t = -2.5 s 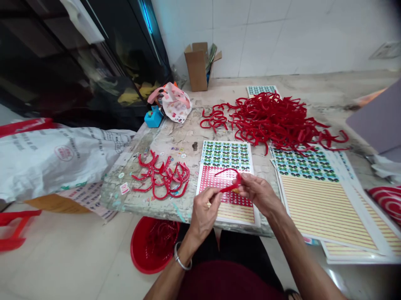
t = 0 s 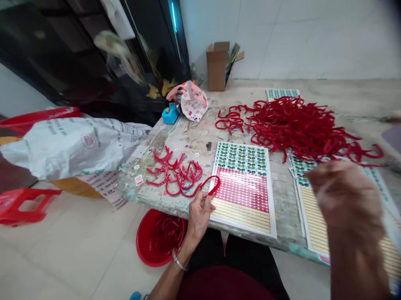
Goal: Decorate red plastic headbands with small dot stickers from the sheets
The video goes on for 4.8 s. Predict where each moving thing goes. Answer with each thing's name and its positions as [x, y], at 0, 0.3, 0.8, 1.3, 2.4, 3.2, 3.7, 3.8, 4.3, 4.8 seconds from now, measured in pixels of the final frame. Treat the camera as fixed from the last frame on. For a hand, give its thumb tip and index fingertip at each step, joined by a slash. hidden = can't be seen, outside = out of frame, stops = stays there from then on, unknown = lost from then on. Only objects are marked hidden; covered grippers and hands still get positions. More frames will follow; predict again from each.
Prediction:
red plastic headband: [216, 182] [251, 160] [294, 172] [332, 202] [304, 196] outside outside outside [371, 229] [350, 228]
small yellow craft knife: hidden [268, 181] [290, 194] [349, 232] [290, 206] stops
red polka-dot sticker strip: hidden [250, 184] [291, 199] [329, 247] [313, 232] outside hidden hidden outside [386, 232]
left hand: [211, 196]/[213, 198] [237, 183]/[239, 183] [290, 203]/[273, 191] [320, 236]/[305, 223] [310, 251]/[285, 224] outside outside outside [361, 256]/[359, 254] [344, 246]/[342, 246]

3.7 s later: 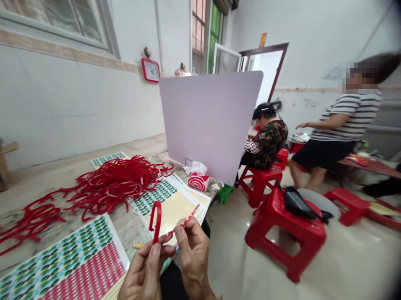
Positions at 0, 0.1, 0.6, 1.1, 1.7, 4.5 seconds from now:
red plastic headband: [157, 217] [153, 218] [127, 234] [126, 241] [126, 246] hidden
red polka-dot sticker strip: [187, 218] [180, 220] [140, 225] [138, 226] [137, 234] hidden
left hand: [159, 249]/[156, 246] [156, 244]/[154, 241] [124, 258]/[133, 253] [127, 257]/[135, 254] [129, 259]/[138, 256] unknown
right hand: [178, 229]/[177, 235] [178, 224]/[177, 231] [133, 240]/[136, 241] [133, 241]/[135, 243] [131, 249]/[136, 247] unknown

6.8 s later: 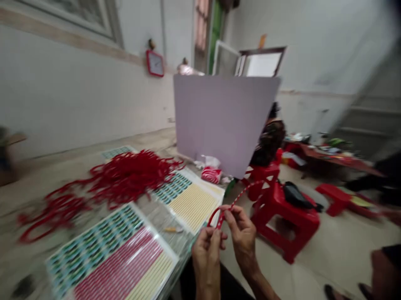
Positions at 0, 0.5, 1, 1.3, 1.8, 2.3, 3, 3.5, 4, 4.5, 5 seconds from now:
red plastic headband: [216, 214] [174, 226] [180, 226] [184, 226] [180, 231] [180, 229] [183, 231] [182, 231] [183, 230] [180, 228] [183, 234]
red polka-dot sticker strip: [241, 193] [188, 204] [193, 204] [195, 202] [187, 210] [189, 212] [187, 220] [187, 210] [188, 210] [181, 221] [181, 228]
left hand: [220, 231]/[221, 238] [178, 238]/[184, 244] [182, 234]/[186, 240] [183, 235]/[187, 240] [178, 240]/[183, 243] [182, 237]/[189, 242] [188, 236]/[192, 242] [189, 239]/[193, 244] [188, 237]/[192, 244] [187, 244]/[193, 244] [187, 248]/[191, 239]
right hand: [225, 214]/[223, 211] [184, 216]/[185, 216] [189, 217]/[189, 219] [189, 216]/[190, 218] [184, 220]/[184, 221] [187, 223]/[187, 223] [192, 232]/[187, 227] [188, 226]/[188, 225] [188, 234]/[187, 232] [187, 237]/[183, 216] [185, 244]/[181, 224]

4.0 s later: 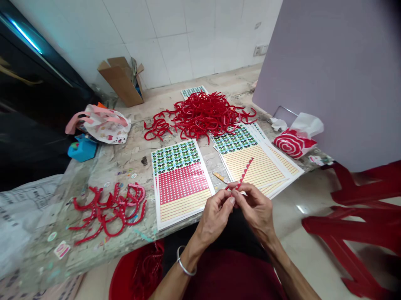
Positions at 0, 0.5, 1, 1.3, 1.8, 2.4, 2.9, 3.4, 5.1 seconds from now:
red plastic headband: [232, 187] [230, 183] [231, 191] [229, 194] [236, 197] [238, 189] [242, 194] [243, 192] hidden
red polka-dot sticker strip: [245, 172] [233, 178] [231, 185] [230, 184] [238, 190] [241, 184] [243, 192] [244, 190] hidden
left hand: [235, 197]/[237, 205] [231, 203]/[238, 206] [231, 206]/[237, 200] [230, 206]/[234, 206] [235, 208]/[239, 210] [236, 206]/[238, 210] [238, 210]/[244, 211] [240, 210]/[247, 209] unknown
right hand: [236, 193]/[236, 191] [233, 196]/[237, 174] [230, 202]/[231, 180] [231, 200]/[238, 172] [242, 186]/[245, 171] [245, 181]/[251, 170] [246, 191]/[241, 172] [238, 200]/[239, 180] [222, 117]/[223, 117]

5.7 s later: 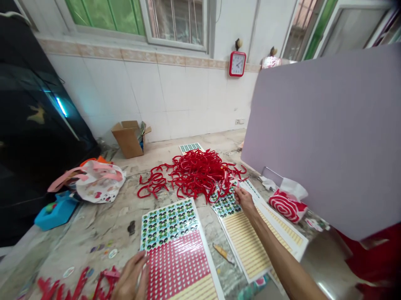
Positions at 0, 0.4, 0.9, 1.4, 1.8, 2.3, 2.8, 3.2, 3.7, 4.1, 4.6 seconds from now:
red plastic headband: [234, 185] [233, 195] [228, 220] [181, 245] [145, 282] outside [139, 292] [142, 285] stops
small yellow craft knife: [222, 253] [222, 253] [222, 253] [220, 253] [218, 253] outside outside outside outside outside [165, 282]
right hand: [232, 188]/[230, 191] [231, 198]/[235, 204] [226, 225]/[226, 231] [217, 255]/[215, 247] [222, 256]/[223, 256] outside outside outside outside outside [160, 285]/[166, 284]

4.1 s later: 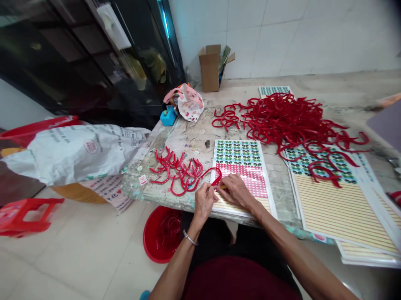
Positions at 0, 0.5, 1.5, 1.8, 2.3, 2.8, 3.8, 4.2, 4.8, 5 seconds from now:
red plastic headband: [217, 175] [218, 175] [273, 150] [289, 150] [283, 137] [275, 147] [260, 169] [260, 170] stops
small yellow craft knife: [222, 186] [236, 180] [300, 171] [301, 174] [302, 181] [300, 187] stops
red polka-dot sticker strip: [215, 188] [224, 184] [273, 169] [279, 171] [292, 162] [279, 167] [266, 169] stops
left hand: [214, 187]/[217, 190] [215, 187]/[217, 190] [261, 168]/[264, 169] [278, 166]/[281, 169] [278, 155]/[281, 157] [271, 165]/[274, 165] [261, 181]/[263, 183] stops
right hand: [219, 189]/[222, 189] [231, 179]/[234, 181] [286, 170]/[290, 172] [286, 173]/[293, 174] [297, 178]/[298, 179] [285, 174]/[276, 171] [267, 172]/[266, 177] [265, 173]/[264, 178] [262, 174]/[263, 179] [262, 176]/[263, 179]

